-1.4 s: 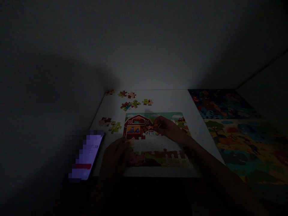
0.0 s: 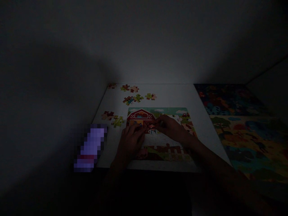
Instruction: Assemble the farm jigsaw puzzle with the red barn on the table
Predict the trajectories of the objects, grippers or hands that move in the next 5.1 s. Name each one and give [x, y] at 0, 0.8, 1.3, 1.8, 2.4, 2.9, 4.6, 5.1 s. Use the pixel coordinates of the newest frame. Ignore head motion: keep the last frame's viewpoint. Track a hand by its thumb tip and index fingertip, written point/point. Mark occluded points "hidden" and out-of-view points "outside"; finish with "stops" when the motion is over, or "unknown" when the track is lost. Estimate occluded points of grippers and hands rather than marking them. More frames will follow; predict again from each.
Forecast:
left hand: [143, 134]/[147, 127] [143, 134]/[147, 128] [142, 134]/[147, 127] [142, 134]/[146, 127] [142, 134]/[147, 127] [142, 134]/[146, 127] [121, 148]/[125, 141] [123, 149]/[127, 143]

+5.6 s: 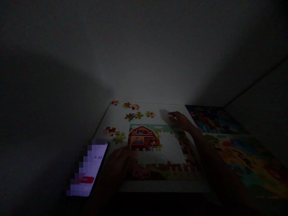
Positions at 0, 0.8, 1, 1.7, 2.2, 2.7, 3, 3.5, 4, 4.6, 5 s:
red and pink puzzle piece: [115, 103] [115, 103] [115, 103] [120, 106] [124, 111] stops
teal and red puzzle piece: [130, 117] [130, 117] [130, 117] [130, 117] [131, 118] [132, 119] [136, 118] [144, 120] [148, 119] [136, 115] [128, 114]
green puzzle piece: [139, 115] [139, 115] [139, 115] [139, 115] [139, 115] [139, 115] [142, 117] [151, 119] [157, 120] stops
green and pink puzzle piece: [150, 115] [150, 115] [150, 115] [150, 115] [150, 115] [150, 115] [150, 114] [156, 114] [159, 113] stops
left hand: [129, 157]/[134, 150] [133, 109]/[130, 106] [133, 110]/[132, 107] [125, 110]/[125, 109] [134, 120]/[133, 116] [134, 119]/[133, 117] [139, 121]/[139, 117] [150, 126]/[148, 120] [156, 131]/[157, 127] [147, 123]/[148, 119] [135, 118]/[131, 113]

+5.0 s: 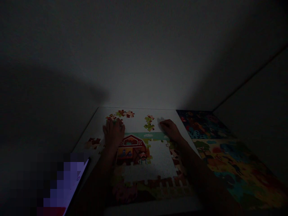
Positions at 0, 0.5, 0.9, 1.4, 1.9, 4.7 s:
red and pink puzzle piece: [111, 118] [113, 117] [124, 120] [128, 121] stops
teal and red puzzle piece: [117, 121] [121, 122] [134, 125] [139, 126] stops
left hand: [123, 126]/[120, 120] [123, 125]/[123, 122] [135, 130]/[139, 125] [142, 137]/[145, 133] [119, 161]/[116, 150] [133, 115]/[135, 113]
right hand: [162, 124]/[159, 124] [158, 118]/[156, 119] [149, 116]/[150, 115] [150, 116]/[150, 115] [152, 117]/[151, 116] [152, 116]/[150, 116]

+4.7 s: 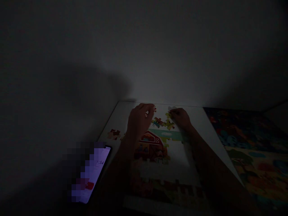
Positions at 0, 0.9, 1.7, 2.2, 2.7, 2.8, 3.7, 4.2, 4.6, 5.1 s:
green and orange-brown puzzle piece: hidden hidden [163, 96] [167, 103] [171, 127] [164, 141] [137, 170] [140, 176] [142, 169] [142, 169]
right hand: [172, 112]/[170, 112] [172, 112]/[169, 112] [172, 112]/[169, 112] [172, 112]/[169, 112] [177, 109]/[175, 108] [178, 109]/[176, 107] [141, 158]/[136, 149] [139, 170]/[135, 159] [141, 173]/[135, 161] [142, 174]/[136, 163]

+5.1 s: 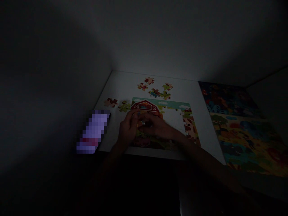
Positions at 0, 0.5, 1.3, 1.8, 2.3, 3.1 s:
left hand: [136, 115]/[139, 111] [133, 114]/[136, 111] [138, 140]/[140, 140] [137, 140]/[140, 140] [137, 140]/[140, 140] [136, 139]/[140, 136]
right hand: [140, 130]/[135, 122] [140, 130]/[137, 123] [145, 125]/[147, 121] [145, 128]/[144, 126] [145, 128]/[142, 127] [144, 128]/[141, 127]

